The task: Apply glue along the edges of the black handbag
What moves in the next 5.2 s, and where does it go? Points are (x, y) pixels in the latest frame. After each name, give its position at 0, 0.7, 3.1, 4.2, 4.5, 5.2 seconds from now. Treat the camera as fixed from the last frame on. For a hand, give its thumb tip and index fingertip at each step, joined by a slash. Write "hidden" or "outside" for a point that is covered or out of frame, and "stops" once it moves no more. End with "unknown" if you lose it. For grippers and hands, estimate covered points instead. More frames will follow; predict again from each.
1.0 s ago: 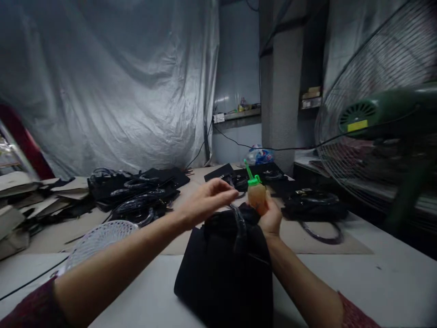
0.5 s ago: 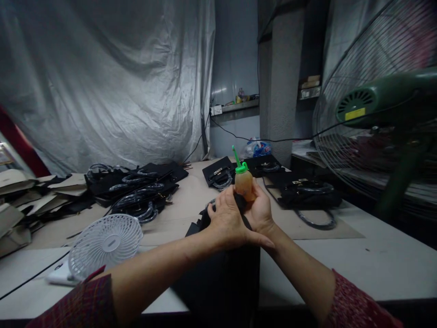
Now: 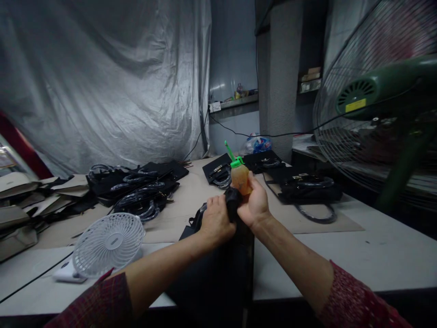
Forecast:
black handbag: (217, 264) (223, 208) (221, 286) (228, 290) stops
glue bottle with green nozzle: hidden (273, 190) (324, 257) (312, 246) (312, 250) (309, 247)
left hand: (236, 221)/(226, 196) (202, 167)/(199, 173) (258, 238)/(258, 232) (259, 238)/(249, 230) stops

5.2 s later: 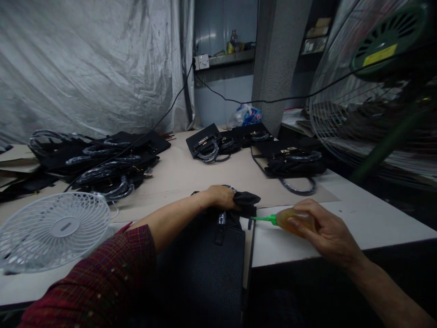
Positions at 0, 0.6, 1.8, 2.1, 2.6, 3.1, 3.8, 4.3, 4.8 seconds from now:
black handbag: (208, 262) (208, 262) (207, 265) (207, 266) (208, 265) (203, 251) (198, 247) stops
glue bottle with green nozzle: (294, 220) (299, 221) (303, 262) (305, 267) (308, 279) (310, 273) (302, 267) (295, 262) (297, 266)
left hand: (242, 213)/(233, 205) (242, 212)/(233, 204) (244, 212)/(235, 205) (249, 213)/(234, 204) (243, 211)/(236, 204) (238, 200)/(228, 194) (226, 206)/(223, 197) stops
right hand: (292, 219)/(292, 213) (295, 218)/(296, 214) (300, 261)/(295, 251) (301, 266)/(295, 253) (307, 282)/(299, 264) (310, 275)/(304, 260) (300, 267)/(295, 256) (294, 264)/(291, 259) (293, 264)/(290, 261)

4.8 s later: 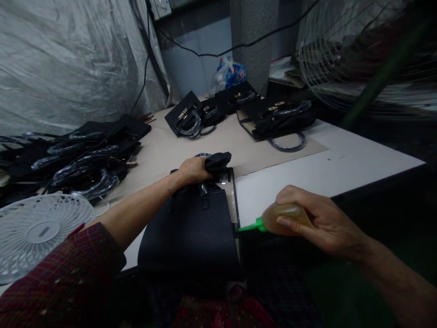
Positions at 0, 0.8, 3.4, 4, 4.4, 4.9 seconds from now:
black handbag: (193, 223) (194, 225) (195, 193) (197, 193) (198, 194) (200, 195)
glue bottle with green nozzle: (283, 220) (280, 225) hidden (272, 200) (272, 196) (274, 206)
left hand: (214, 178)/(209, 170) (213, 178)/(210, 169) (190, 160)/(194, 155) (190, 158)/(197, 155) (192, 163)/(199, 158) (193, 162)/(199, 160)

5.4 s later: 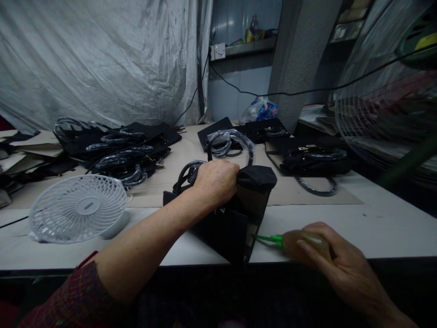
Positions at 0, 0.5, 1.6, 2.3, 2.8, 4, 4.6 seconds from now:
black handbag: (227, 211) (226, 211) (226, 211) (227, 215) (225, 219) (224, 227) (222, 231)
glue bottle with green nozzle: (303, 245) (307, 255) (301, 266) (303, 270) (305, 271) (304, 279) (304, 290)
left hand: (228, 179)/(233, 179) (227, 179)/(231, 179) (227, 179)/(232, 179) (226, 183)/(230, 182) (225, 187)/(228, 186) (218, 200)/(221, 199) (216, 206)/(223, 200)
right hand: (300, 240)/(300, 239) (305, 249)/(304, 246) (301, 264)/(300, 256) (300, 264)/(299, 261) (303, 265)/(304, 260) (301, 273)/(300, 272) (301, 278)/(300, 272)

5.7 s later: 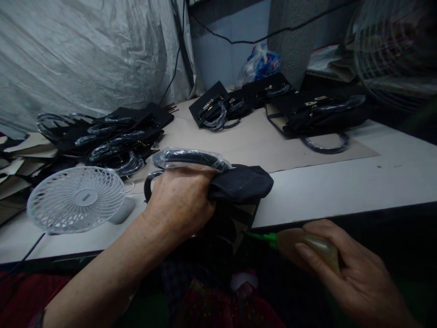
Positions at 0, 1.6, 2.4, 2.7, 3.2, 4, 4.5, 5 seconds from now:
black handbag: (217, 214) (228, 169) (222, 180) stops
glue bottle with green nozzle: (304, 248) (339, 221) (297, 212) (297, 214) (294, 215) (294, 224) (293, 220) (293, 226)
left hand: (202, 190)/(212, 178) (201, 181)/(206, 167) (195, 208)/(197, 187) (195, 208)/(201, 189) stops
right hand: (304, 249)/(300, 240) (336, 211)/(334, 208) (294, 211)/(296, 209) (295, 214)/(297, 210) (291, 212)/(292, 207) (290, 217)/(291, 213) (291, 222)/(289, 216) (290, 226)/(291, 219)

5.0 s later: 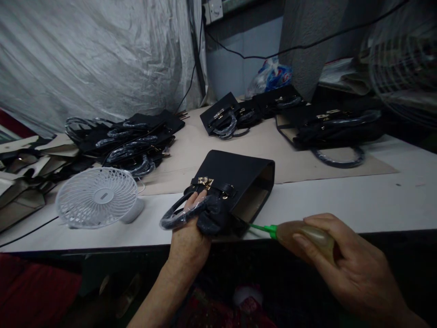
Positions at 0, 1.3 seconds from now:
glue bottle with green nozzle: (302, 240) (311, 226)
right hand: (300, 240)/(301, 232) (307, 228)/(311, 221)

